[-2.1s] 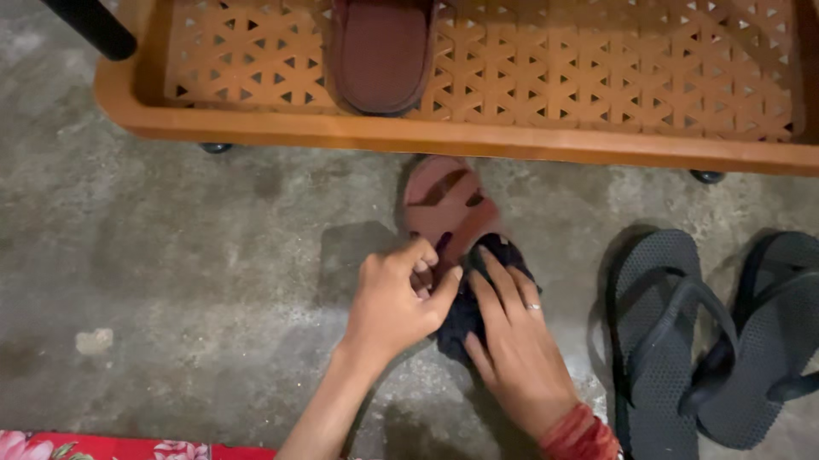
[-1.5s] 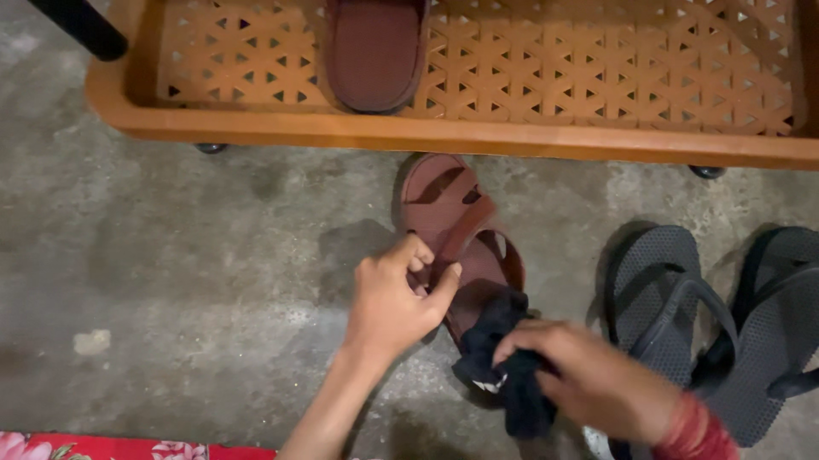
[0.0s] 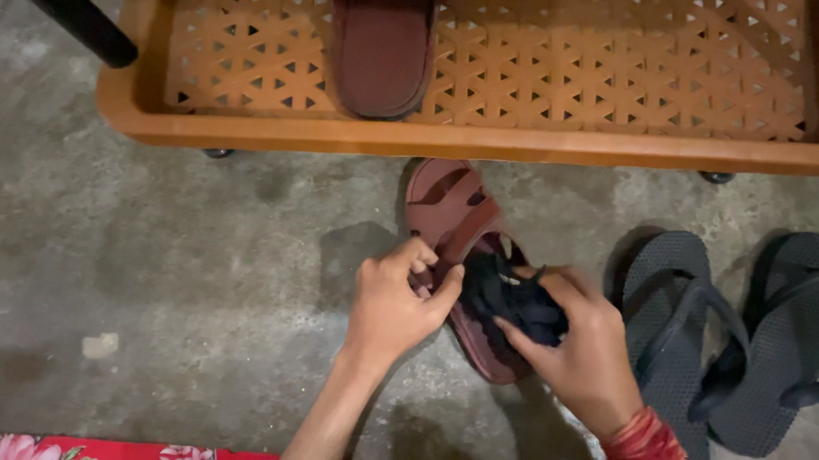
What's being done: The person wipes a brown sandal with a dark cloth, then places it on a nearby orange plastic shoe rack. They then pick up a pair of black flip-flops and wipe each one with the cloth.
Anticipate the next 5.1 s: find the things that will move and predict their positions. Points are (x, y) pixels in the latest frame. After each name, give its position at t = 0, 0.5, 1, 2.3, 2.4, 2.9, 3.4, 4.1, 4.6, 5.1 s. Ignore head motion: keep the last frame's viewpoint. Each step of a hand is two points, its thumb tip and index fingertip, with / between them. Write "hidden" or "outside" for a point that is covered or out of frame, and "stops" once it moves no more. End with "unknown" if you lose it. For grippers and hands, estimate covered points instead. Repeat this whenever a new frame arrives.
brown sandal: (465, 256) (474, 267) (499, 253) (457, 293) (460, 293) (457, 293) (439, 274) (439, 275) (426, 274) (430, 276)
dark cloth: (512, 300) (531, 349) (505, 311) (523, 308) (528, 321) (473, 385) (554, 255) (562, 269) (514, 285) (541, 267)
left hand: (457, 269)/(433, 271) (458, 270)/(433, 274) (455, 299)/(456, 271) (443, 273)/(422, 255) (447, 274)/(422, 259) (434, 268)/(414, 248) (488, 308)/(474, 308) (464, 261)/(453, 284) (454, 262)/(456, 286) (430, 247)/(438, 263)
right hand: (507, 320)/(531, 281) (525, 377)/(517, 345) (511, 352)/(518, 300) (533, 325)/(542, 287) (529, 342)/(536, 299) (505, 394)/(477, 357) (568, 276)/(581, 233) (589, 278)/(586, 252) (521, 325)/(519, 272) (551, 300)/(570, 237)

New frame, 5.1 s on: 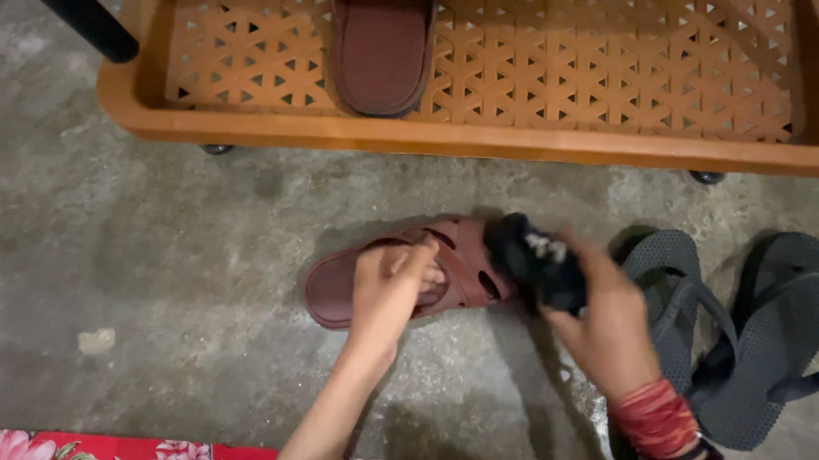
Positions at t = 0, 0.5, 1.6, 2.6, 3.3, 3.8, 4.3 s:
brown sandal: (429, 272) (428, 271) (436, 287) stops
dark cloth: (537, 263) (552, 350) (525, 306) (555, 342) (555, 341) (528, 290) (564, 324)
left hand: (428, 243)/(436, 259) (423, 247)/(426, 262) (409, 242)/(427, 263) (429, 248)/(430, 263) (428, 251)/(432, 264) (424, 246)/(428, 259) (431, 249)/(433, 261)
right hand: (547, 296)/(566, 234) (560, 370)/(545, 320) (521, 339)/(499, 262) (554, 374)/(553, 330) (546, 359)/(546, 330) (509, 331)/(529, 265) (546, 354)/(553, 322)

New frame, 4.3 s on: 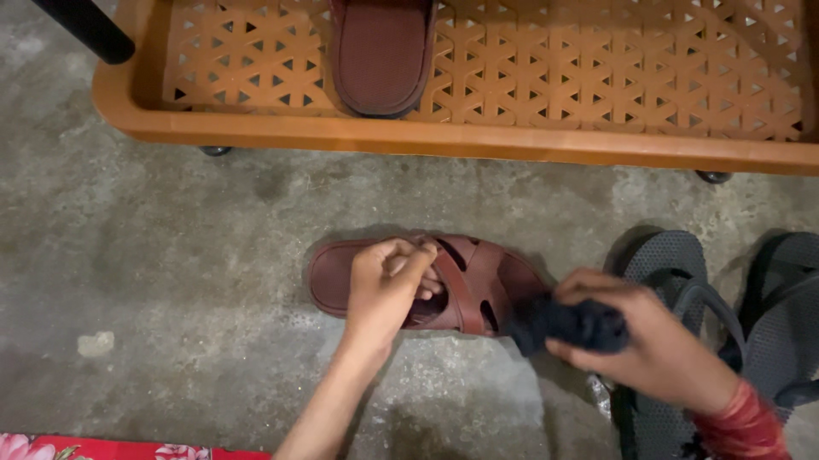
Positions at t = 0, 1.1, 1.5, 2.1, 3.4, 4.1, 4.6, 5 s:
brown sandal: (435, 284) (428, 277) (433, 276) (427, 267) (440, 262) (458, 281) stops
dark cloth: (567, 326) (492, 297) (529, 333) (542, 317) (613, 252) (509, 287) (584, 258) (398, 418)
left hand: (431, 249)/(433, 262) (454, 271)/(449, 282) (452, 267)/(453, 271) (448, 254)/(448, 263) (462, 273)/(453, 276) (450, 249)/(452, 265) (453, 255)/(452, 277) (447, 250)/(448, 265)
right hand: (549, 356)/(555, 323) (499, 334)/(481, 288) (527, 368)/(514, 335) (546, 338)/(534, 298) (595, 250)/(634, 232) (501, 315)/(531, 291) (585, 258)/(616, 251) (417, 445)/(400, 421)

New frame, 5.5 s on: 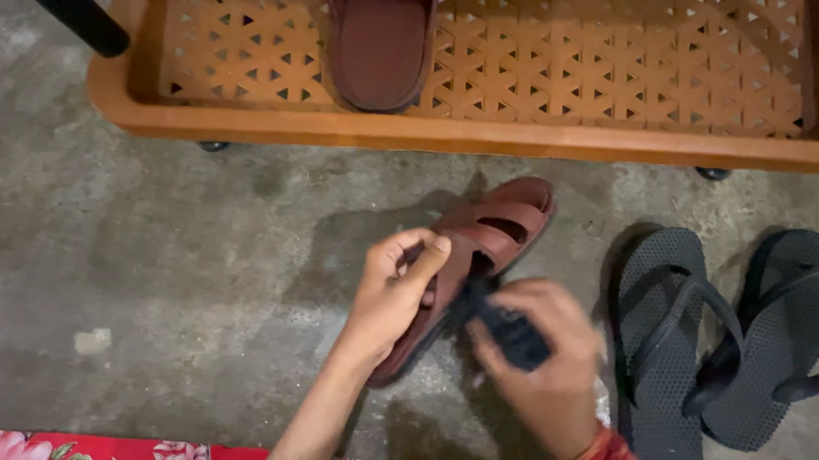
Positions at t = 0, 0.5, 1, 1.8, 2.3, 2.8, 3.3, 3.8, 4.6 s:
brown sandal: (458, 275) (464, 284) (464, 286) (452, 275) (450, 286) (472, 293) (475, 302) (471, 290) (461, 281)
dark cloth: (504, 326) (617, 264) (564, 284) (625, 255) (537, 301) (587, 262) (536, 273) (620, 238) (503, 295)
left hand: (442, 243)/(446, 255) (458, 256)/(456, 273) (460, 260)/(457, 280) (491, 307)/(479, 312) (449, 283)/(449, 252) (470, 285)/(426, 297) (429, 315)/(475, 300) (470, 315)/(466, 290) (468, 322)/(446, 291)
right hand: (478, 332)/(497, 304) (589, 258)/(618, 243) (570, 272)/(596, 248) (598, 255)/(661, 229) (520, 328)/(526, 252) (587, 255)/(607, 229) (536, 300)/(565, 247) (608, 251)/(666, 215) (505, 319)/(515, 277)

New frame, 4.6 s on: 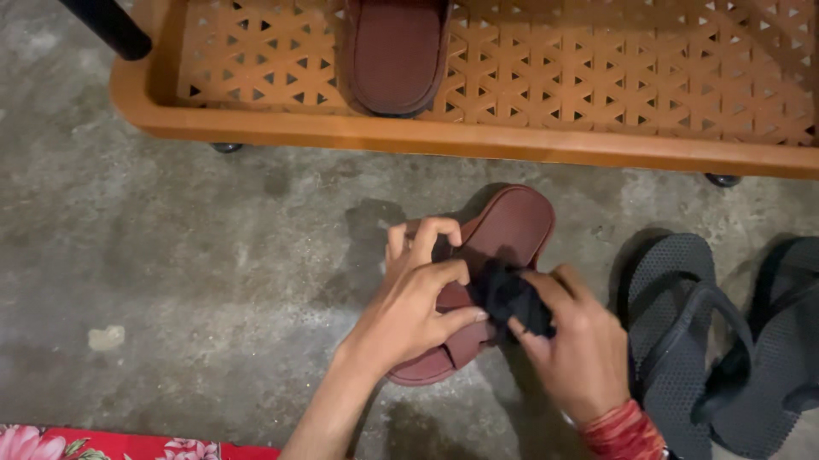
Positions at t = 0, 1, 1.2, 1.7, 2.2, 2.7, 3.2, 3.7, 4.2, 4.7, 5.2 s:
brown sandal: (471, 284) (479, 279) (474, 289) (460, 283) (447, 274) (454, 272) (467, 292) (468, 281) stops
dark cloth: (512, 299) (585, 259) (561, 269) (563, 288) (469, 388) (439, 398) (559, 300) (596, 283) (525, 314) (453, 412) (496, 360)
left hand: (477, 325)/(456, 294) (502, 325)/(488, 292) (486, 292)/(470, 280) (454, 266)/(448, 255) (434, 246)/(433, 252) (446, 253)/(445, 255) (477, 289)/(469, 277) (492, 312)/(484, 289) (450, 314)/(453, 295) (466, 308)/(457, 291) (443, 303)/(444, 278)
right hand: (513, 322)/(524, 280) (606, 275)/(615, 233) (564, 290)/(579, 249) (585, 291)/(587, 253) (492, 394)/(467, 352) (445, 439)/(433, 378) (541, 309)/(558, 265) (588, 277)/(616, 246) (535, 317)/(549, 285) (463, 405)/(462, 364) (496, 354)/(499, 323)

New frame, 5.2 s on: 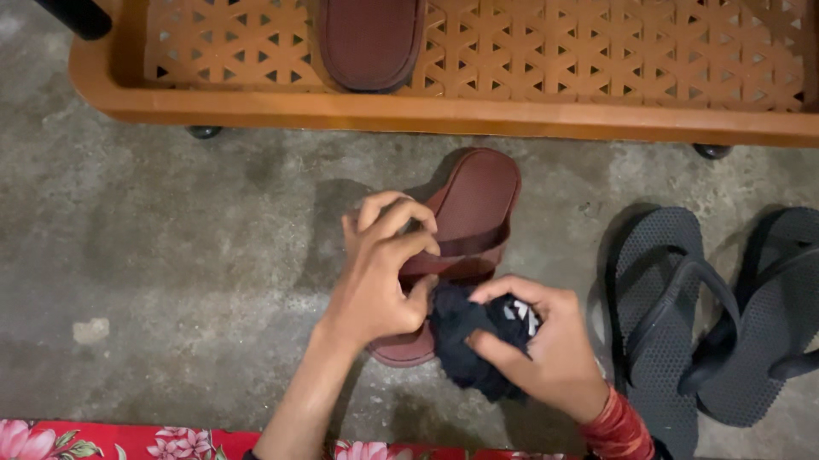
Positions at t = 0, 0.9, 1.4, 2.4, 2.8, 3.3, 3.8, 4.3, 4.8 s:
brown sandal: (450, 258) (461, 255) (459, 253) (409, 238) (410, 238) (412, 245) (417, 273) (363, 331) (315, 168)
dark cloth: (481, 339) (560, 264) (549, 273) (557, 264) (540, 302) stops
left hand: (428, 284)/(428, 259) (446, 279)/(437, 260) (441, 279)/(433, 261) (444, 236)/(409, 238) (441, 237)/(434, 243) (401, 225)/(403, 189) (397, 272)/(368, 232) (327, 309)/(293, 283) (258, 146)/(216, 154)
right hand: (482, 333)/(486, 302) (564, 258)/(582, 238) (566, 263)/(579, 241) (550, 272)/(569, 240) (460, 297)/(477, 270) (403, 283)/(432, 290) (471, 278)/(466, 262) (427, 332)/(419, 329) (381, 161)/(389, 139)

